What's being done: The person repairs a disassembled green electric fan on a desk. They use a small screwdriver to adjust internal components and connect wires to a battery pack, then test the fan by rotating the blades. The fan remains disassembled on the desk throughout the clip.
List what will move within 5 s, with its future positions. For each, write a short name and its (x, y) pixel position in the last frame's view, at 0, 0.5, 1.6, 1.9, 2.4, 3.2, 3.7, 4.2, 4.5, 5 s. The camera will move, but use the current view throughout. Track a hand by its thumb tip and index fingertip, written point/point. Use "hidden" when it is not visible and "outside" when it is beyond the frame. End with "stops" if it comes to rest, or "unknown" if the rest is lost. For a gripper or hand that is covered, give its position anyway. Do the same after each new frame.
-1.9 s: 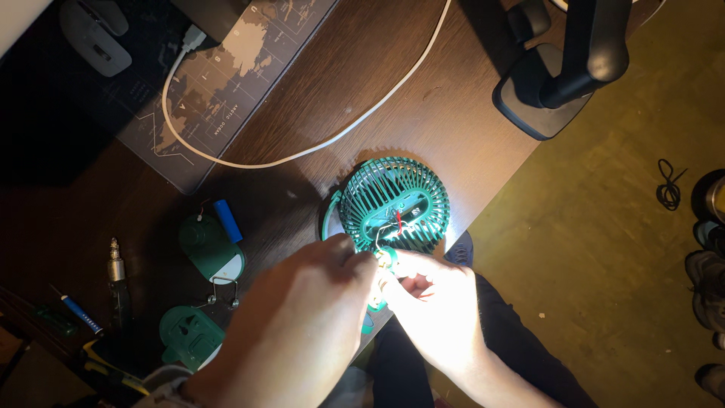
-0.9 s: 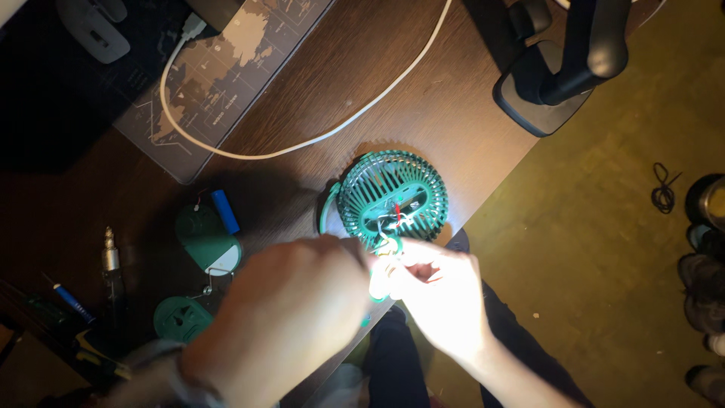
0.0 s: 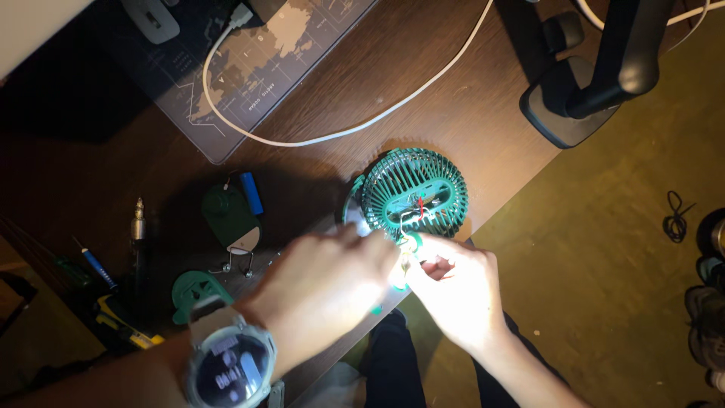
small orange-handled screwdriver: hidden hidden hidden hidden hidden (399, 248) (392, 246) (385, 244) (361, 266) (323, 299)
green oval cover with circuit board: (403, 262) (402, 258) (414, 249) (411, 249) (409, 254) (416, 247) (407, 251) (408, 259) (419, 248) (414, 245)
left hand: (382, 273)/(378, 266) (383, 266)/(380, 255) (383, 272)/(375, 266) (390, 270)/(393, 255) (392, 264)/(383, 265) (401, 266)/(394, 273) (397, 251)/(394, 267) (397, 253)/(401, 247) (391, 274)/(387, 264) (393, 273)/(392, 259)
right hand: (404, 262)/(400, 247) (408, 260)/(406, 244) (411, 261)/(411, 247) (410, 261)/(408, 237) (409, 264)/(406, 243) (414, 255)/(409, 227) (410, 260)/(407, 230) (413, 260)/(409, 239) stops

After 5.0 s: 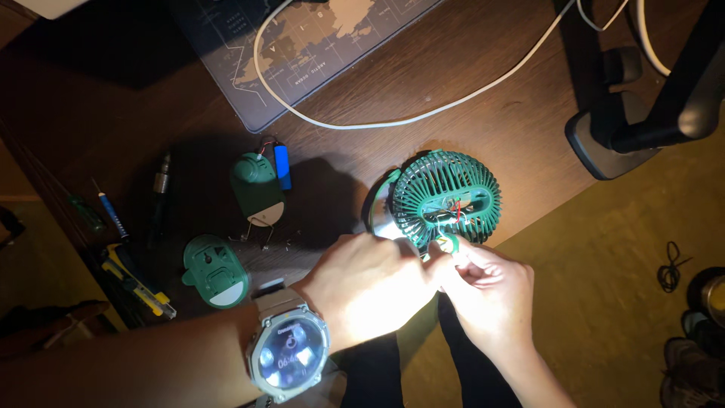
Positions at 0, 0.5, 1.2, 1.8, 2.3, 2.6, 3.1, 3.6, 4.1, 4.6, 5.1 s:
small orange-handled screwdriver: (342, 286) (300, 309) (315, 284) (306, 294) stops
green oval cover with circuit board: (444, 253) (451, 259) (453, 260) (399, 263) (391, 235) (394, 231) (401, 234) (404, 229) (394, 227) stops
green electric fan: (446, 201) (446, 201) (446, 201) (446, 201) (446, 217) (445, 218) (445, 216) stops
left hand: (430, 274)/(429, 261) (303, 306)/(296, 293) (330, 291)/(302, 283) (390, 274)/(373, 248) (380, 243)/(364, 215) (385, 240)/(370, 210) (400, 244)/(372, 214) (404, 242)/(372, 208) (397, 239)/(361, 207) (398, 242)/(363, 213) (401, 246)/(367, 214)
right hand: (441, 266)/(439, 247) (461, 259)/(451, 246) (469, 258)/(460, 242) (455, 280)/(450, 273) (462, 244)/(464, 220) (469, 230)/(471, 213) (477, 230)/(481, 211) (475, 294)/(476, 270) (506, 258)/(511, 235) (469, 243)/(474, 218) (471, 226)/(475, 222)

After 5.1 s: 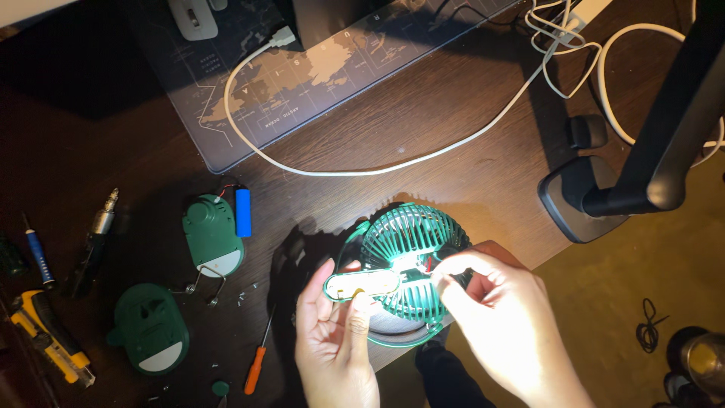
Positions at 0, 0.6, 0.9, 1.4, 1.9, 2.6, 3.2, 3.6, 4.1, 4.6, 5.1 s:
green oval cover with circuit board: (361, 283) (360, 283) (361, 284) (365, 281) (356, 279) (349, 288) (350, 291) (343, 295) (353, 283) (365, 276) (374, 281)
left hand: (367, 301)/(332, 265) (368, 301)/(333, 264) (365, 300)/(327, 263) (372, 301)/(343, 264) (366, 295)/(331, 261) (359, 304)/(316, 270) (362, 309)/(322, 274) (353, 310)/(310, 282) (364, 299)/(311, 270) (373, 295)/(325, 261) (376, 298)/(339, 258)
right hand: (439, 282)/(443, 277) (413, 306)/(409, 290) (432, 269)/(422, 260) (435, 286)/(424, 276) (443, 295)/(440, 279) (427, 295)/(423, 283) (454, 258)/(456, 246) (455, 259)/(456, 246) (446, 263)/(445, 250) (417, 274)/(415, 251) (418, 277)/(421, 254)

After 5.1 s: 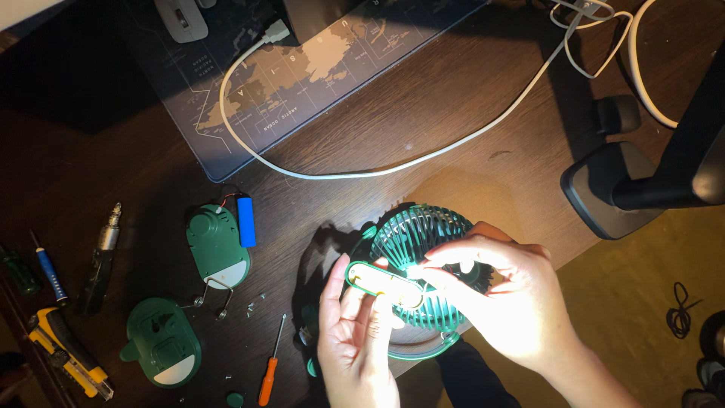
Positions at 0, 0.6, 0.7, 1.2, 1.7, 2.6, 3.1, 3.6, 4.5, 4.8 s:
green oval cover with circuit board: (384, 284) (382, 285) (382, 286) (384, 285) (392, 279) (397, 278) (361, 276) (370, 300) (384, 299) (383, 298)
left hand: (387, 304)/(346, 260) (386, 303)/(343, 257) (386, 302)/(343, 255) (386, 298)/(347, 249) (393, 294)/(350, 237) (394, 289)/(366, 241) (365, 294)/(325, 252) (380, 318)/(335, 279) (393, 317)/(352, 286) (390, 316)/(347, 278)
right hand: (431, 282)/(433, 257) (439, 281)/(439, 258) (441, 282)/(440, 259) (448, 283)/(449, 265) (449, 283)/(452, 264) (459, 272)/(466, 255) (478, 273)/(481, 259) (463, 309)/(469, 285) (450, 316)/(444, 308) (449, 323)/(447, 310)

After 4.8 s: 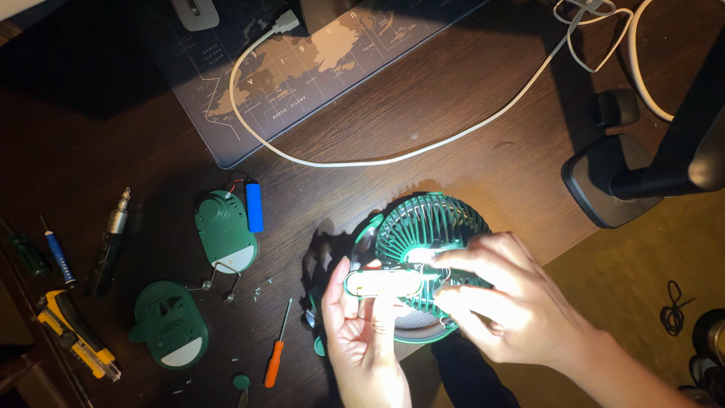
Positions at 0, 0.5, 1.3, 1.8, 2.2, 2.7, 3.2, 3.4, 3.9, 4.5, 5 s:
left hand: (389, 299)/(347, 263) (389, 298)/(348, 261) (381, 292)/(347, 261) (381, 292)/(349, 259) (380, 295)/(339, 256) (373, 293)/(341, 251) (395, 297)/(353, 252) (400, 299)/(360, 252) (393, 297)/(347, 247) (394, 291)/(360, 250) (395, 294)/(361, 254)
right hand: (447, 306)/(446, 292) (463, 348)/(459, 313) (421, 347)/(411, 294) (412, 340)/(404, 284) (457, 302)/(463, 273) (461, 293)/(460, 278) (457, 290)/(460, 279) (458, 277)/(456, 268) (455, 284)/(453, 275) (443, 270)/(450, 255) (450, 279)/(448, 261)

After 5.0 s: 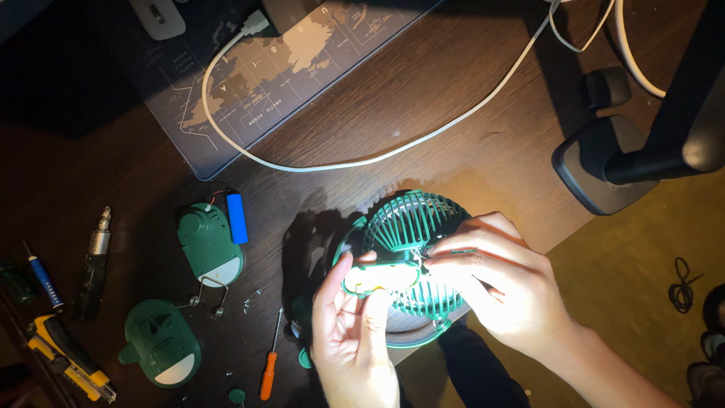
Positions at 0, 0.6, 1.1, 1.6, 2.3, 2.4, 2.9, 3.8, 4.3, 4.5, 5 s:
green oval cover with circuit board: (381, 278) (378, 285) (374, 287) (373, 287) (372, 291) (366, 295) (369, 298) (371, 286) (375, 277) (379, 280) (395, 291)
left hand: (385, 297)/(347, 258) (384, 303)/(342, 265) (382, 305)/(337, 263) (382, 306)/(336, 262) (380, 306)/(334, 266) (375, 305)/(329, 268) (417, 296)/(396, 280) (409, 282)/(398, 274) (408, 283)/(405, 265) (408, 298)/(372, 246) (417, 294)/(395, 275)
right hand: (439, 280)/(435, 262) (433, 285)/(429, 272) (441, 283)/(427, 266) (425, 291)/(423, 273) (425, 276)/(427, 260) (425, 279)/(427, 263) (423, 284)/(434, 273) (424, 287)/(437, 271) (434, 275)/(428, 267) (433, 274)/(429, 268) (437, 278)/(440, 265)

